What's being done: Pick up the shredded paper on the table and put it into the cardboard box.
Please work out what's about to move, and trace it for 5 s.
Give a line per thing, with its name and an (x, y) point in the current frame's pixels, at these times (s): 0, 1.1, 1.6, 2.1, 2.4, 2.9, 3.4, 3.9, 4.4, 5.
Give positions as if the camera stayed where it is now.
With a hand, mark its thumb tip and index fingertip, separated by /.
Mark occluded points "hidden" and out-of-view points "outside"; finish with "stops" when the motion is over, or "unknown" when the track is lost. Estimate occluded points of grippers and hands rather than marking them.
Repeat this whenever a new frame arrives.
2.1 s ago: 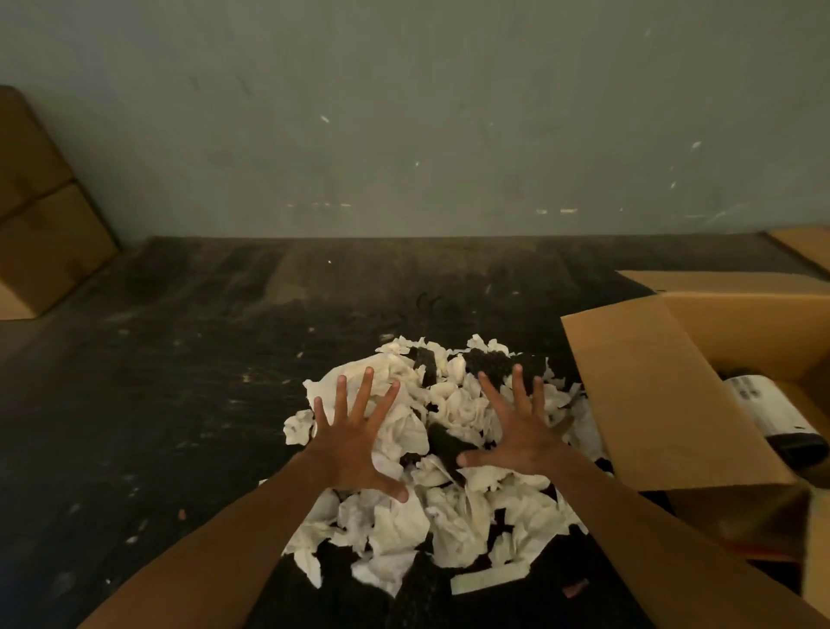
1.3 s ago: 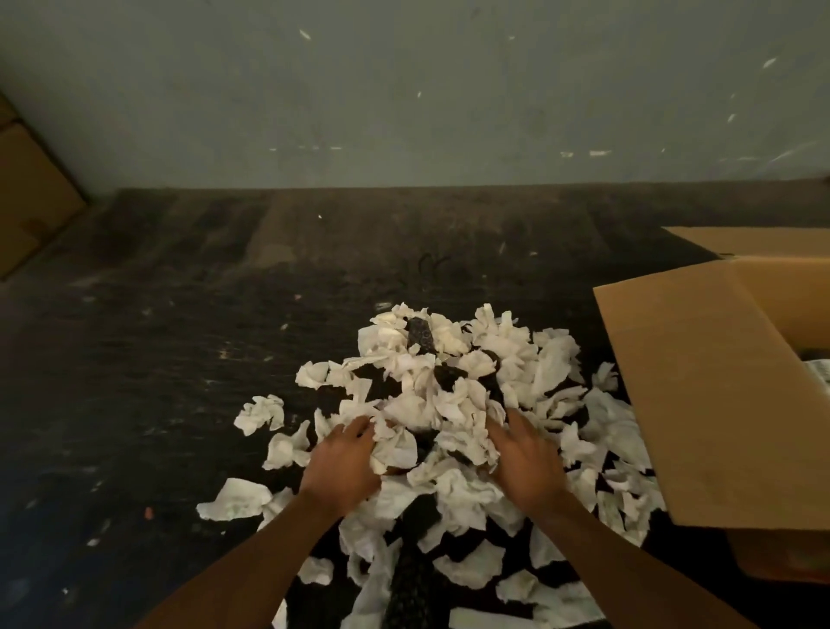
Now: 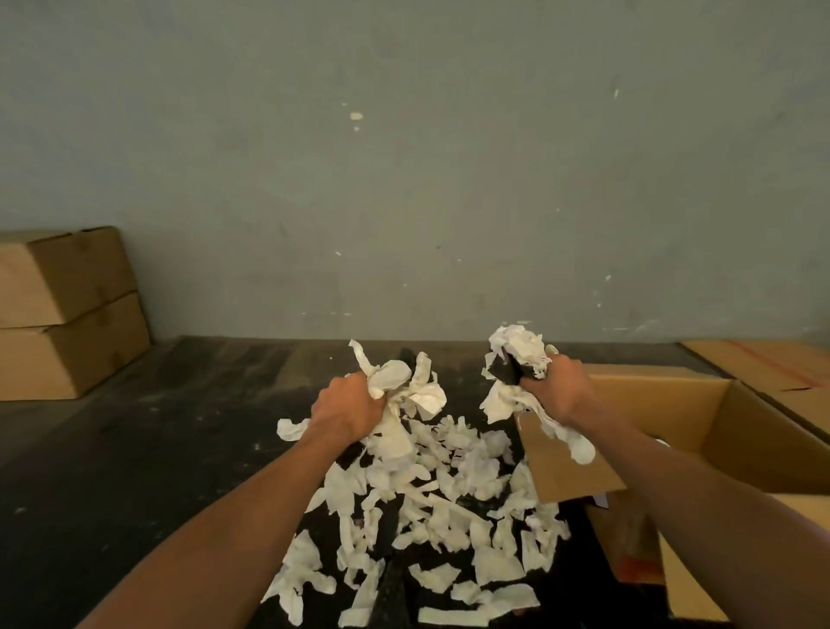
bunch of shredded paper: (412, 389) (702, 433) (685, 451) (685, 448) (672, 454) (709, 473) (695, 475) (711, 466) (681, 465) (680, 467)
left hand: (388, 388)/(368, 393) (697, 414)/(647, 418) (646, 426)/(640, 450) (657, 444)/(654, 439) (656, 429)/(646, 435) (649, 439)/(640, 419) (697, 488)/(634, 464) (682, 440)/(672, 441) (670, 512)/(647, 512) (661, 480)/(637, 483)
right hand: (521, 378)/(530, 378) (713, 429)/(707, 402) (692, 460)/(668, 440) (688, 455)/(666, 433) (704, 501)/(665, 460) (705, 410)/(709, 431) (709, 466)/(700, 450) (710, 438)/(687, 426) (752, 484)/(724, 477) (732, 460)/(734, 470)

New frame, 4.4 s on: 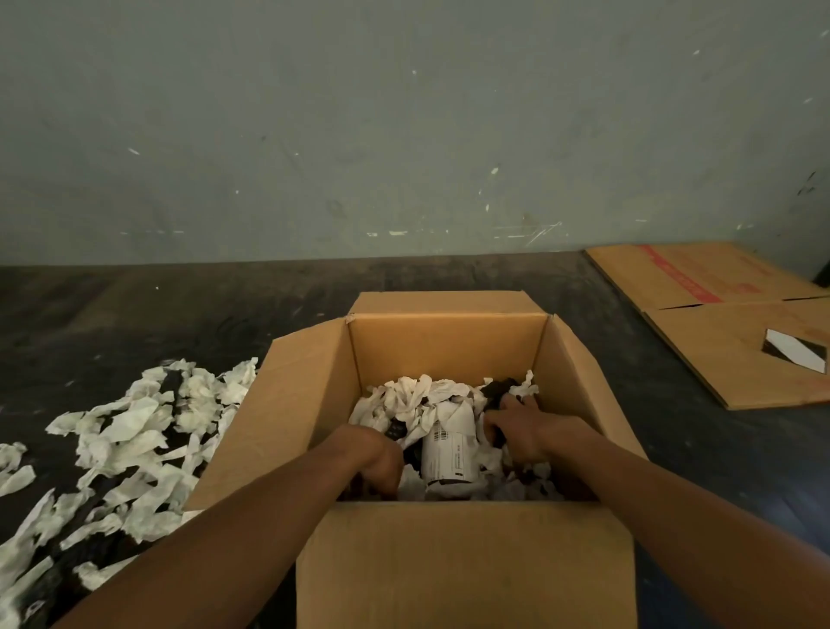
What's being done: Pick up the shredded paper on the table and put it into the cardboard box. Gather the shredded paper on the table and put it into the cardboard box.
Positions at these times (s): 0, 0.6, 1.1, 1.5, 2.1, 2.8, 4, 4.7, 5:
bunch of shredded paper: hidden hidden (136, 460) (136, 460) (136, 460) (123, 458) (171, 457) (141, 457) (85, 470)
left hand: (395, 497)/(384, 490) (409, 453)/(396, 450) (357, 364)/(338, 323) (63, 487)/(65, 425) outside (10, 545)/(20, 501) (49, 409)/(37, 402) (88, 426)/(94, 427) outside/(16, 417)
right hand: (519, 454)/(494, 443) (497, 428)/(503, 437) (395, 379)/(419, 329) (148, 488)/(191, 416) outside/(147, 600) (75, 500)/(118, 493) (214, 370)/(258, 366) (130, 416)/(139, 405) (16, 499)/(88, 419)

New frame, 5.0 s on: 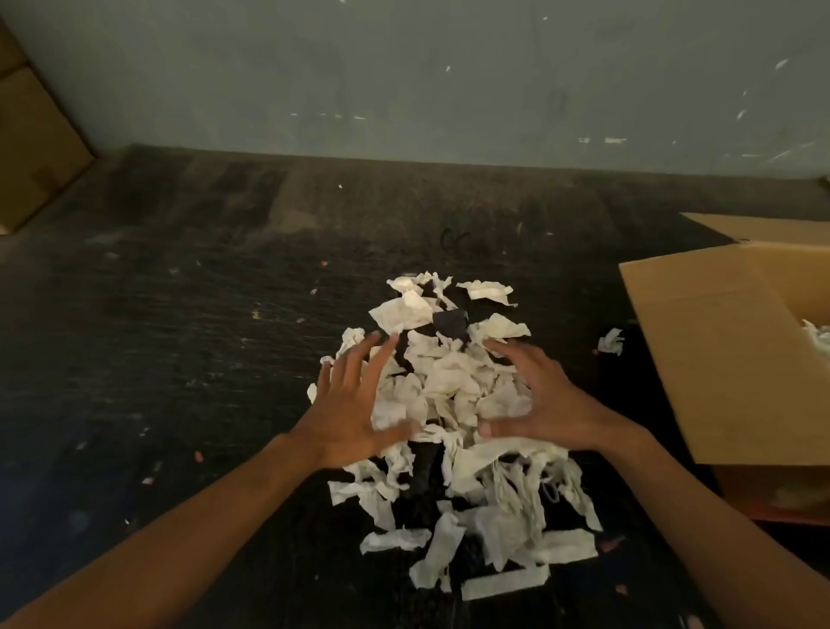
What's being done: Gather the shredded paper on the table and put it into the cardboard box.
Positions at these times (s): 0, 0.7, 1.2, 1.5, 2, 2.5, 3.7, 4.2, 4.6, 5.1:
bunch of shredded paper: (447, 396) (450, 406) (454, 400) (475, 363) (545, 381) (767, 460) outside outside outside outside
left hand: (420, 428)/(398, 335) (430, 447)/(428, 388) (416, 406)/(411, 380) (404, 375)/(391, 373) (432, 413)/(408, 402) (593, 498)/(547, 476) outside outside outside outside
right hand: (478, 432)/(480, 344) (470, 446)/(464, 408) (477, 401)/(475, 385) (494, 345)/(496, 354) (595, 349)/(591, 371) outside outside outside outside outside

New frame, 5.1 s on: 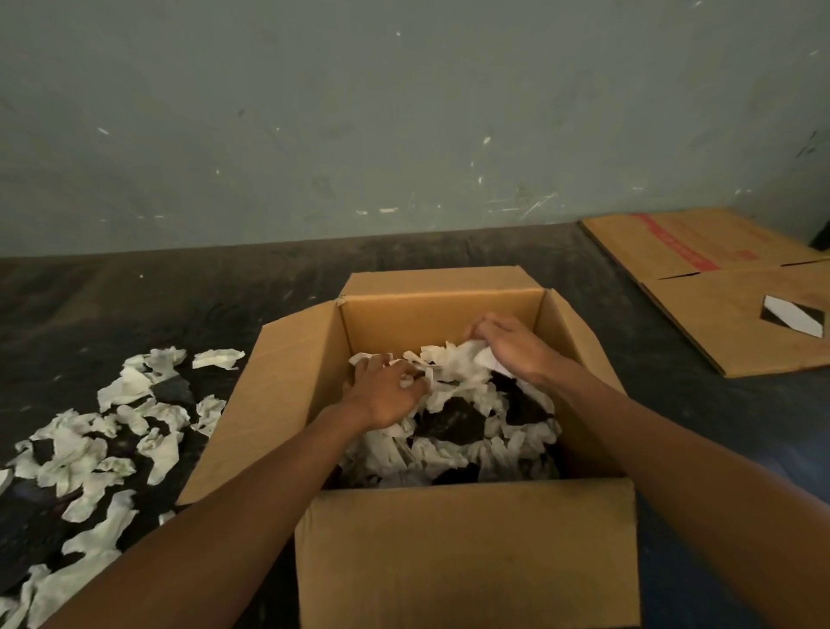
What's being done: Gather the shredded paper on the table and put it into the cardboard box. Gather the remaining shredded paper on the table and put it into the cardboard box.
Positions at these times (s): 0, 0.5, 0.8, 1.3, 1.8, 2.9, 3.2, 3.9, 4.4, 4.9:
bunch of shredded paper: (454, 409) (448, 408) (454, 404) (451, 409) (443, 404) (446, 412) (440, 410) (405, 427) stops
left hand: (427, 376)/(417, 372) (429, 407)/(416, 356) (453, 416)/(447, 373) (459, 365)/(458, 374) (423, 401)/(404, 380) (428, 478)/(427, 437) (411, 479)/(422, 447) (316, 373)/(311, 323) outside outside
right hand: (473, 324)/(462, 343) (490, 372)/(479, 336) (485, 350)/(469, 329) (484, 285)/(483, 299) (458, 400)/(455, 368) (507, 473)/(497, 443) (499, 472)/(493, 452) (380, 366)/(395, 318) (82, 542)/(114, 454) outside/(87, 608)

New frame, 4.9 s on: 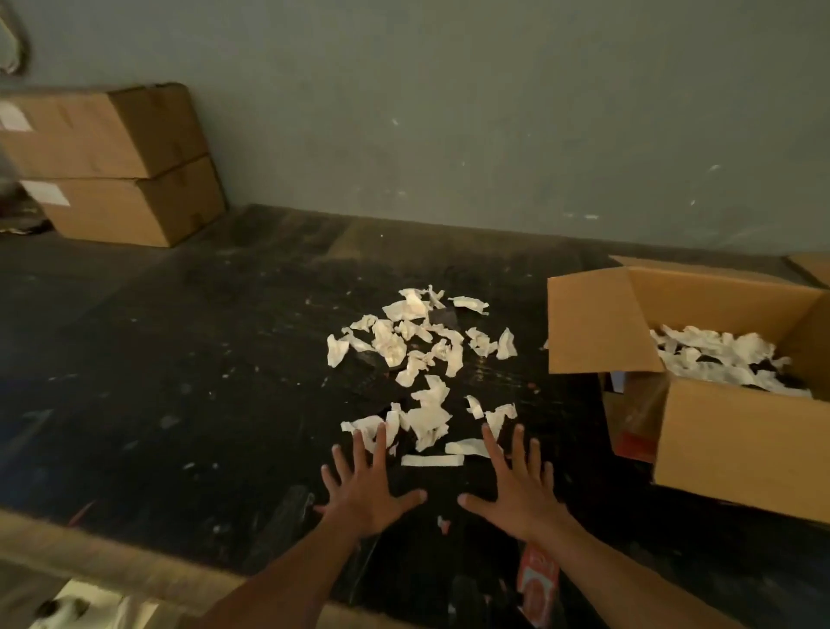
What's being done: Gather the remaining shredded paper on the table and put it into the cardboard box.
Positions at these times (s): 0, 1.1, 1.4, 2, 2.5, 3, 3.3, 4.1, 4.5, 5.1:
bunch of shredded paper: (415, 363) (418, 359) (418, 354) (417, 362) (419, 363) (416, 374) (419, 380) (416, 401) (409, 387) (409, 387)
left hand: (427, 490)/(379, 421) (369, 327)/(348, 315) (381, 331)/(370, 321) (407, 298)/(397, 282) (417, 305)/(421, 310) (368, 318)/(361, 311) (390, 318)/(389, 331) (375, 344)/(367, 331) (365, 333)/(363, 328) (392, 410)/(394, 357)
right hand: (457, 497)/(486, 423) (504, 324)/(527, 318) (458, 326)/(469, 326) (458, 278)/(466, 278) (426, 300)/(421, 304) (458, 302)/(465, 302) (442, 327)/(442, 338) (396, 309)/(395, 307) (400, 324)/(394, 330) (408, 411)/(411, 357)

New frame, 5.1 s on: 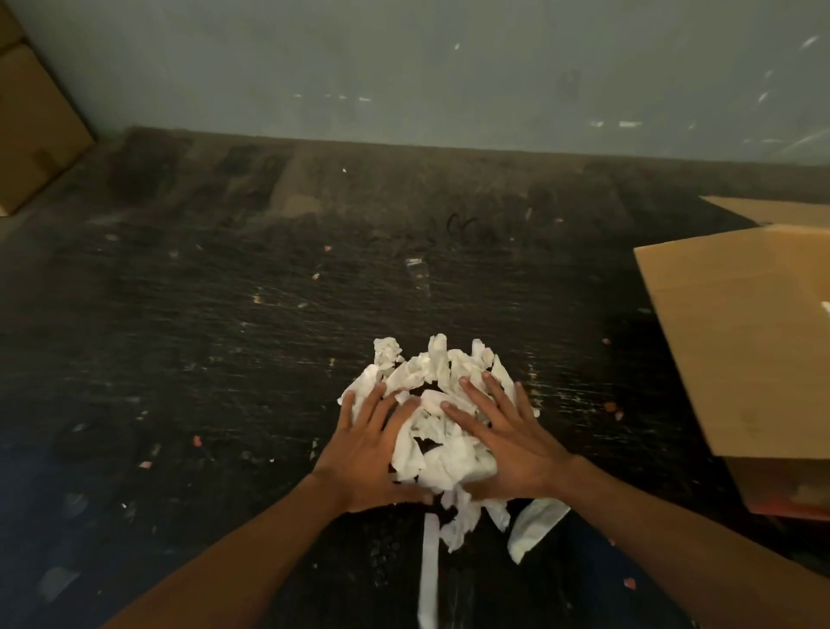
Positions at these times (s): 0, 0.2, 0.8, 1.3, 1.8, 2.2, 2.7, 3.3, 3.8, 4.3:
bunch of shredded paper: (438, 428) (435, 426) (436, 388) (469, 371) (633, 466) outside outside outside outside outside
left hand: (434, 496)/(415, 394) (432, 464)/(411, 406) (399, 407)/(382, 385) (388, 411)/(368, 380) (455, 506)/(425, 465) (738, 459)/(656, 405) outside outside outside outside
right hand: (457, 494)/(445, 398) (457, 472)/(446, 410) (465, 376)/(469, 384) (532, 339)/(547, 365) (765, 416)/(764, 444) outside outside outside outside outside

